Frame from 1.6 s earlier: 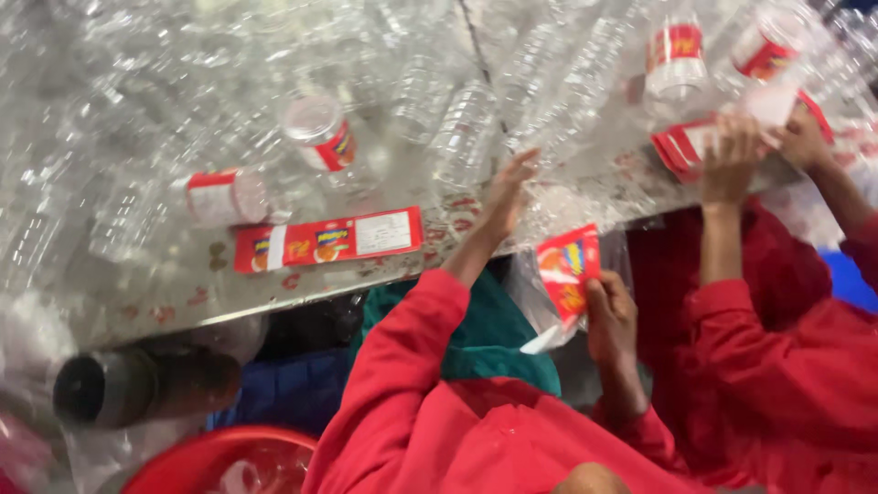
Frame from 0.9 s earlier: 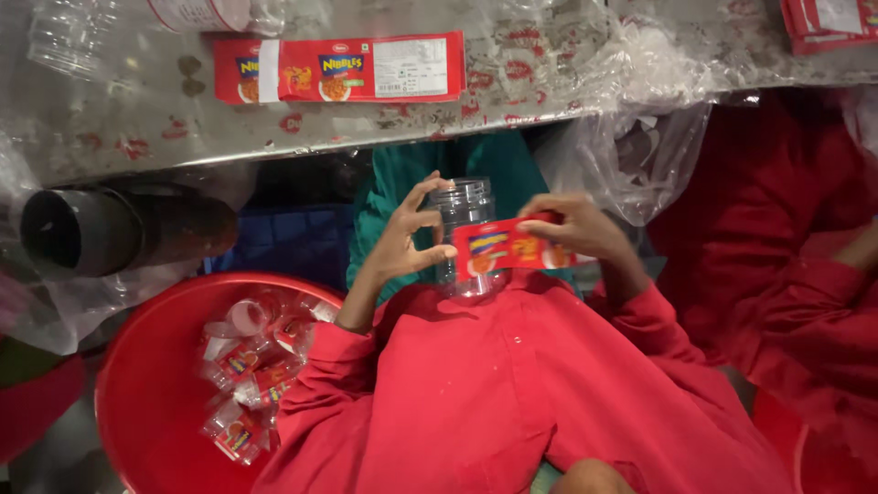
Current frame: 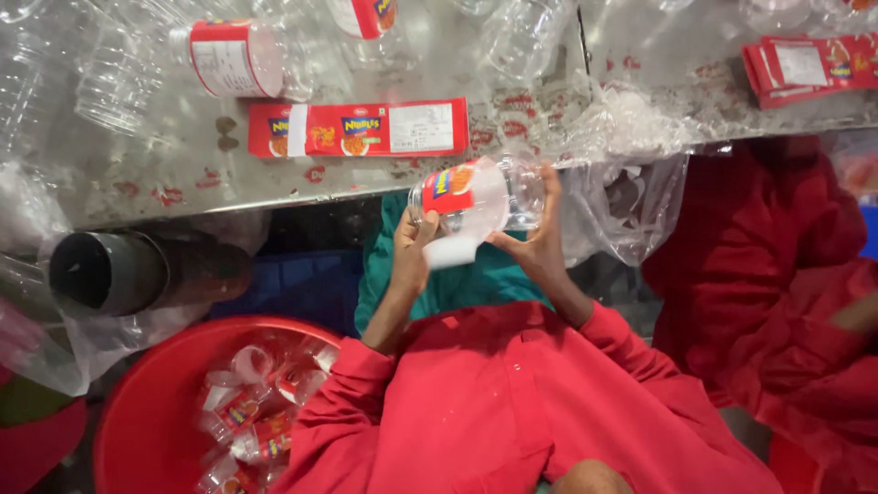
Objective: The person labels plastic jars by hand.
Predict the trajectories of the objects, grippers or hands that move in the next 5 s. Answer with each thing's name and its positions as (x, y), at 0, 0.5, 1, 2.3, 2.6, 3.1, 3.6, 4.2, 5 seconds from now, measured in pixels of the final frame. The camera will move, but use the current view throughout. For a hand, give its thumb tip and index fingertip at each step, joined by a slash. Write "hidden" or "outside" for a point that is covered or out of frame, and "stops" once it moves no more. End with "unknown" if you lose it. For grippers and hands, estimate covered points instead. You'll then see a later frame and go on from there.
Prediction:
clear plastic jar: (480, 196) (461, 209) (249, 159) hidden hidden hidden hidden hidden hidden
red Nibbles label: (460, 206) (477, 211) (247, 133) hidden hidden hidden hidden hidden hidden
red Nibbles label: hidden hidden hidden hidden hidden hidden hidden (433, 122) (476, 213)
left hand: (439, 224)/(441, 212) (444, 231)/(442, 229) (220, 67)/(150, 48) (238, 370)/(198, 343) (419, 183)/(417, 132) (433, 149)/(451, 112) (443, 153)/(449, 128) (448, 130)/(435, 130) (478, 201)/(472, 198)
right hand: (482, 236)/(530, 178) (480, 236)/(485, 224) (414, 71)/(405, 24) (448, 191)/(437, 162) (513, 204)/(515, 180) (508, 218)/(507, 203) (476, 185)/(472, 173) (455, 159)/(476, 114) (495, 197)/(494, 186)

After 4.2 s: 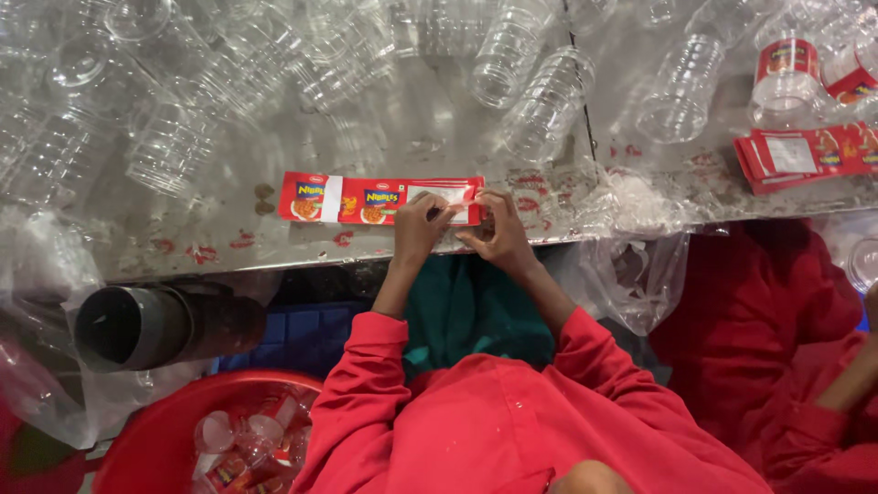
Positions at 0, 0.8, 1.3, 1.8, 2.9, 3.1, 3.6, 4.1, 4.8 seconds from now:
red Nibbles label: (442, 200) (479, 285) (479, 314) (451, 268) (443, 319) (437, 320) (437, 303) (485, 270) (567, 293)
clear plastic jar: (546, 106) (546, 106) (546, 106) (546, 106) (546, 106) (546, 106) (546, 106) (546, 106) (458, 335)
left hand: (455, 208)/(443, 207) (481, 274)/(476, 271) (479, 290)/(483, 283) (410, 254)/(414, 252) (482, 305)/(481, 300) (484, 304)/(489, 300) (465, 296)/(470, 286) (453, 212)/(442, 163) (468, 332)/(450, 306)
right hand: (461, 234)/(481, 197) (497, 271)/(496, 261) (490, 291)/(490, 281) (499, 290)/(501, 273) (495, 304)/(498, 295) (491, 308)/(499, 297) (618, 272)/(624, 253) (507, 276)/(501, 269) (595, 285)/(594, 283)

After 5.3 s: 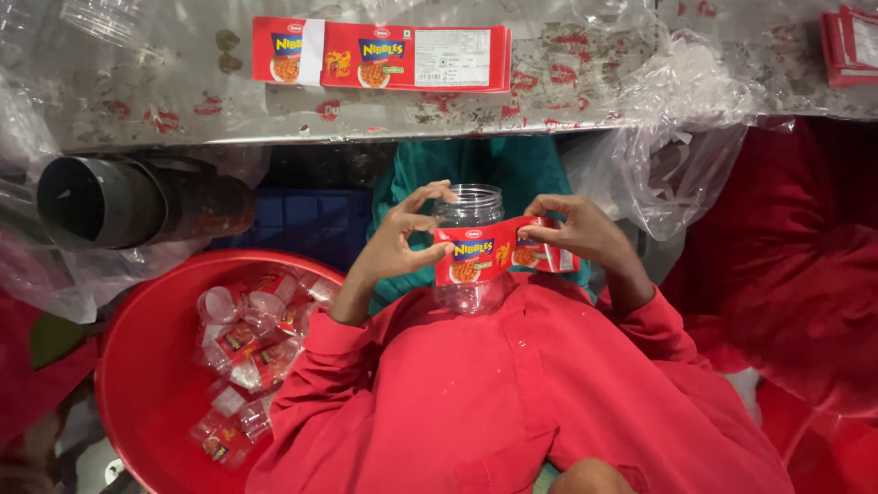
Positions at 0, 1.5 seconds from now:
red Nibbles label: (502, 251) (479, 163)
clear plastic jar: (469, 247) (480, 164)
left hand: (450, 252)/(445, 242) (446, 191)/(446, 188)
right hand: (522, 233)/(526, 225) (497, 190)/(502, 187)

